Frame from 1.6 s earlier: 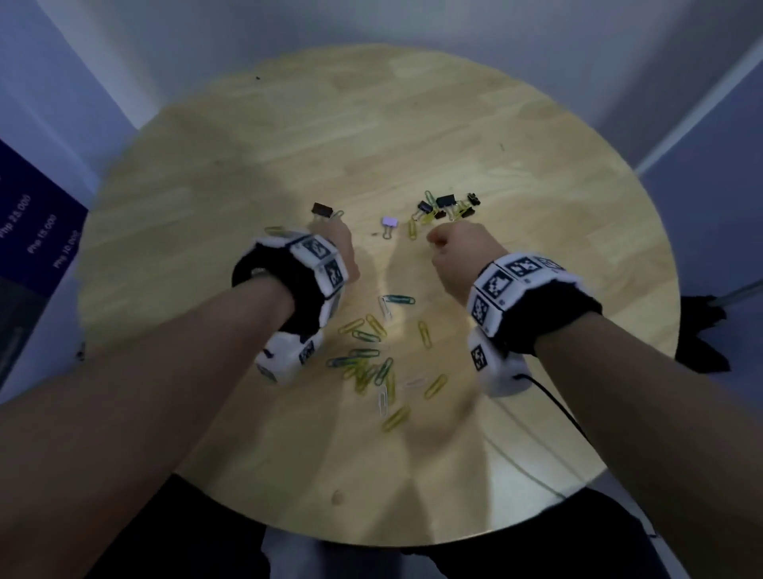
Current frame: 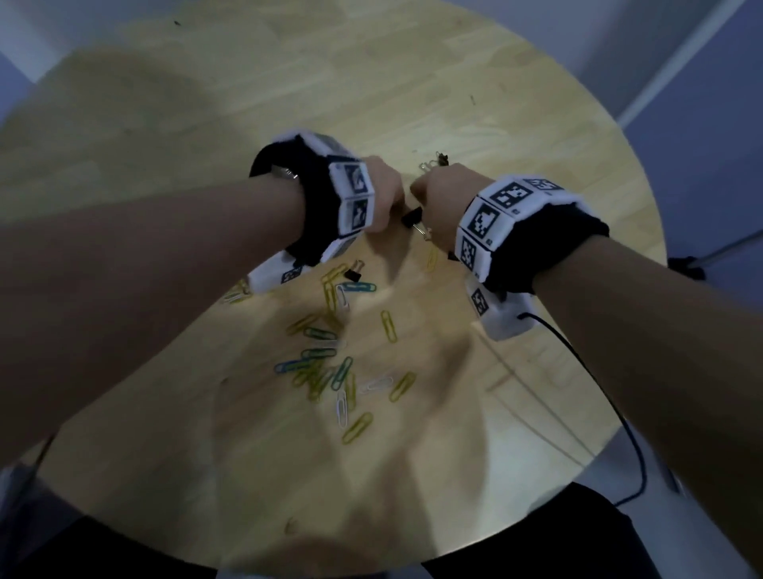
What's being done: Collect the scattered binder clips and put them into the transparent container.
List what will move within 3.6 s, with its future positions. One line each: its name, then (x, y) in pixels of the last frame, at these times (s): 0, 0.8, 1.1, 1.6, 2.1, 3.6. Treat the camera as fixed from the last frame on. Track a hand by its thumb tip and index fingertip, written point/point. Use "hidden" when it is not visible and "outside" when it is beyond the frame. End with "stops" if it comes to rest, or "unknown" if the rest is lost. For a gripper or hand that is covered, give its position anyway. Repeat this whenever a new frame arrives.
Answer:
medium black binder clip: (411, 218) (408, 242) (408, 244) (363, 189) stops
left hand: (383, 207)/(387, 220) (349, 260)/(338, 253) (345, 188)/(331, 197) (330, 253)/(350, 252) (326, 271)/(346, 275) (235, 273)/(235, 243)
right hand: (426, 207)/(426, 203) (398, 203)/(373, 171) (410, 256)/(398, 238) (417, 255)/(402, 233) (430, 288)/(433, 233) (315, 415)/(286, 355)

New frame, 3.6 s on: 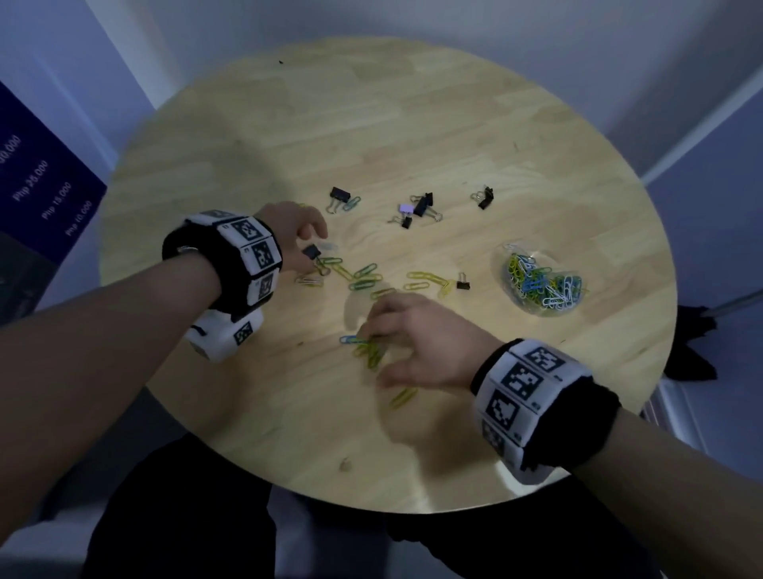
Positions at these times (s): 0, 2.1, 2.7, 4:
large black binder clip: (311, 253) hidden (287, 253) hidden
left hand: (315, 260)/(317, 238) (345, 266)/(354, 257) (339, 277)/(331, 239) (298, 304)/(288, 284)
right hand: (374, 377)/(353, 329) (376, 241)/(354, 204) (373, 249)/(341, 211) (429, 325)/(426, 302)

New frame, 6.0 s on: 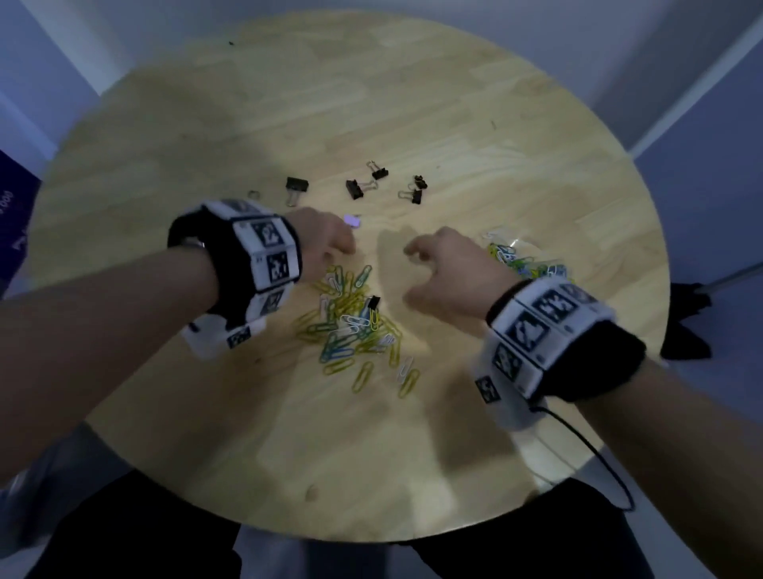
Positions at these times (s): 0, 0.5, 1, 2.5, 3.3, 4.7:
transparent round container: (522, 258) (522, 258) (522, 258) (522, 258) (522, 258) (508, 273)
bunch of mixed paper clips: (364, 328) (364, 328) (364, 328) (377, 321) (559, 248) hidden
bunch of mostly yellow paper clips: (336, 304) (336, 304) (353, 312) (350, 314) (380, 278) (377, 266)
small black binder clip: (373, 303) (372, 293) (415, 239) stops
left hand: (332, 247)/(358, 241) (320, 303)/(346, 293) (337, 293)/(359, 275) (355, 321)/(357, 305) (396, 289)/(382, 265) (391, 284)/(379, 262)
right hand: (408, 293)/(403, 245) (367, 297)/(373, 291) (408, 370)/(415, 273) (380, 327)/(377, 310) (547, 256)/(559, 246) (541, 277)/(553, 257)

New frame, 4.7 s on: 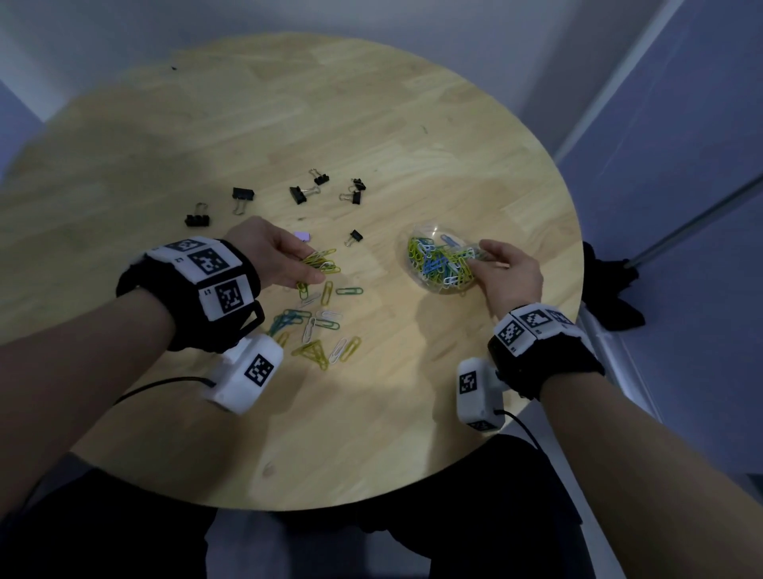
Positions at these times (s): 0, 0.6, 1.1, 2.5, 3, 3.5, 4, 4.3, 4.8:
transparent round container: (442, 259) (422, 264) (425, 271) stops
bunch of mostly yellow paper clips: (320, 261) (332, 259) (358, 250) (407, 265) hidden hidden hidden hidden hidden
left hand: (329, 274)/(320, 257) (341, 269)/(333, 252) (367, 264)/(356, 245) (420, 241)/(421, 244) (410, 250)/(427, 239) (395, 268)/(392, 259) (407, 252)/(408, 243) (411, 256)/(416, 245) (401, 220)/(417, 224)
right hand: (469, 259)/(480, 242) (446, 272)/(440, 263) (437, 269)/(427, 253) (420, 273)/(422, 258) (448, 259)/(440, 255) (436, 262)/(419, 257) (444, 262)/(435, 266) (453, 259)/(440, 259) (457, 249)/(445, 249)

